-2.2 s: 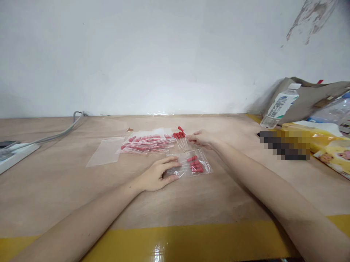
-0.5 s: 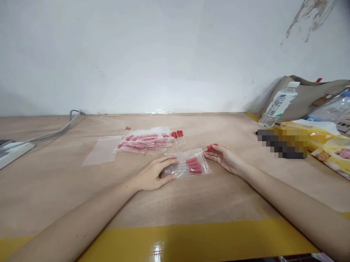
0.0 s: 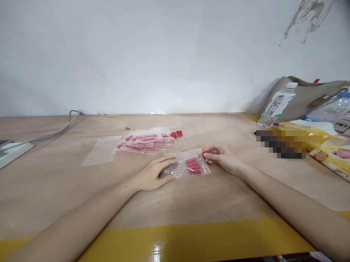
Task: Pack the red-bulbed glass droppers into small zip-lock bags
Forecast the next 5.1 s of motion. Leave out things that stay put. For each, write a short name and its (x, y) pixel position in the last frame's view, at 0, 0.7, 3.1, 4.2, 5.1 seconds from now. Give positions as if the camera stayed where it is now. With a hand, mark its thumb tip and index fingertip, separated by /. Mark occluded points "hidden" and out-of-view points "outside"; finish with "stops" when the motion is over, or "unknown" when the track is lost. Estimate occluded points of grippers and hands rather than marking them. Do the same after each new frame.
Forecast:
zip-lock bag of droppers: (187, 164) (187, 164) (113, 146) stops
clear zip-lock bag: (102, 150) (102, 150) (104, 146) (177, 170) (180, 168)
red-bulbed glass dropper: (199, 156) (188, 158) hidden hidden hidden
red-bulbed glass dropper: (182, 138) (182, 138) (182, 138) (190, 138) (202, 153)
left hand: (175, 177)/(180, 162) (175, 177)/(180, 162) (106, 143)/(97, 147) (174, 179)/(185, 171) (176, 179)/(187, 165)
right hand: (204, 155)/(207, 152) (195, 153)/(197, 153) (204, 154)/(204, 154) (185, 139)/(184, 134) (201, 149)/(205, 146)

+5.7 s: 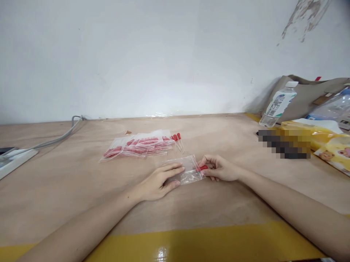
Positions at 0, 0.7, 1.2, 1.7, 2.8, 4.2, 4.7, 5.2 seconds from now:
clear zip-lock bag: (182, 171) (183, 171) (183, 168) (185, 169) (185, 168) (188, 169) stops
red-bulbed glass dropper: (197, 170) (187, 175) (187, 174) (187, 174) (187, 174) hidden hidden hidden
red-bulbed glass dropper: (180, 141) (180, 141) (180, 141) (180, 141) (205, 156) (189, 170) hidden hidden
red-bulbed glass dropper: (178, 143) (178, 143) (178, 143) (178, 143) (178, 143) (179, 141) (199, 141) (212, 145)
right hand: (201, 173)/(202, 168) (198, 171)/(195, 168) (197, 165)/(198, 163) (180, 140)/(185, 140) (208, 148)/(211, 147) (175, 143)/(179, 137) (194, 143)/(195, 143) (207, 143)/(210, 136)

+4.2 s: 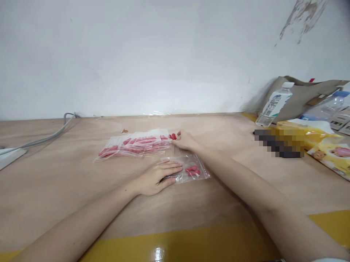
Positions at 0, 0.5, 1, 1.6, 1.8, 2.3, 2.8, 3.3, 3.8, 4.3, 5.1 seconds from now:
red-bulbed glass dropper: (177, 140) (197, 140) (211, 144) (214, 155) (210, 155) (193, 168) (189, 170) (189, 170) (189, 170) hidden hidden
red-bulbed glass dropper: hidden (194, 140) (194, 141) (194, 141) (194, 141) (194, 141) (194, 141) (195, 137) (209, 154) (194, 163) (187, 165)
right hand: (173, 142)/(177, 136) (192, 142)/(193, 142) (206, 143)/(207, 135) (212, 152)/(217, 146) (213, 150)/(214, 148) (202, 168)/(201, 165) (197, 145)/(201, 143) (193, 139)/(193, 133) (212, 150)/(217, 146) (202, 161)/(200, 158) (185, 142)/(190, 137)

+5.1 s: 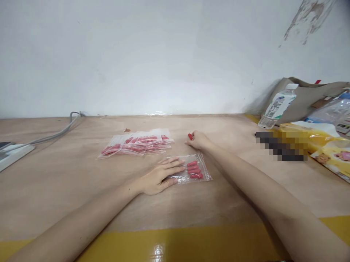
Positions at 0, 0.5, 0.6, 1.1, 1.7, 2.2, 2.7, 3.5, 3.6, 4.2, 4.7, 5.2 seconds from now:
clear zip-lock bag: (189, 168) (189, 168) (188, 168) (188, 166) (188, 166) (187, 166) (187, 167) (189, 168) (190, 168) (203, 141) (190, 137) (191, 139)
red-bulbed glass dropper: (194, 142) (215, 144) (214, 146) (198, 157) (190, 159) hidden hidden hidden hidden hidden hidden hidden
left hand: (177, 180)/(187, 169) (178, 178)/(186, 166) (178, 178)/(186, 164) (177, 177)/(184, 162) (178, 176)/(184, 161) (178, 177)/(185, 162) (177, 177)/(186, 163) (176, 176)/(185, 163) (176, 175)/(184, 163) (175, 174)/(182, 163) (186, 150)/(190, 140) (183, 147)/(185, 143)
right hand: (186, 143)/(191, 137) (215, 139)/(221, 130) (214, 143)/(221, 135) (203, 155)/(205, 153) (197, 154)/(199, 154) (198, 156)/(193, 155) (195, 156)/(195, 156) (198, 158)/(200, 159) (199, 158)/(202, 158) (210, 145)/(216, 144) (198, 135)/(197, 132) (200, 149)/(195, 139)

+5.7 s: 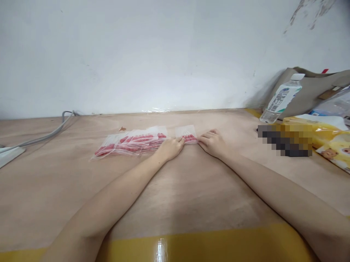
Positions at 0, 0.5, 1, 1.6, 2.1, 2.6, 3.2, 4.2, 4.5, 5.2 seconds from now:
clear zip-lock bag: (186, 135) (187, 137) (186, 134) (187, 135) (189, 137) (188, 134) (210, 134) (215, 133) stops
left hand: (184, 144)/(185, 142) (184, 144)/(184, 144) (195, 142)/(193, 144) (190, 141)/(188, 143) (178, 142)/(176, 144) (181, 146)/(182, 136) unknown
right hand: (199, 140)/(196, 141) (200, 141)/(199, 146) (198, 142)/(197, 144) (200, 141)/(201, 144) (203, 140)/(203, 145) (185, 152)/(181, 138) (206, 146)/(208, 136) (198, 143)/(196, 145) stops

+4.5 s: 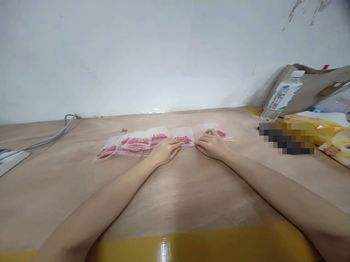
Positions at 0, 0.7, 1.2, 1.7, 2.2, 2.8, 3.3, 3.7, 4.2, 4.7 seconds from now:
zip-lock bag of droppers: (182, 138) (184, 136) (185, 136) (186, 136) (186, 136) (195, 131) (210, 130) stops
zip-lock bag of droppers: (159, 135) (159, 135) (159, 135) (159, 135) (159, 135) (160, 136) (157, 138) (175, 140) stops
left hand: (180, 148)/(183, 146) (194, 143)/(192, 145) (193, 142)/(190, 145) (182, 143)/(180, 145) (183, 144)/(178, 143) (161, 142)/(161, 136) (158, 138)/(162, 138) (181, 150)/(183, 140) (182, 151)/(184, 142) (188, 145)/(187, 146)
right hand: (197, 143)/(197, 146) (197, 142)/(199, 146) (200, 142)/(201, 146) (203, 141)/(203, 144) (202, 142)/(202, 143) (206, 133)/(200, 134) (208, 138)/(212, 135) (192, 147)/(187, 145) (192, 144)/(191, 146) (190, 145)/(191, 146)

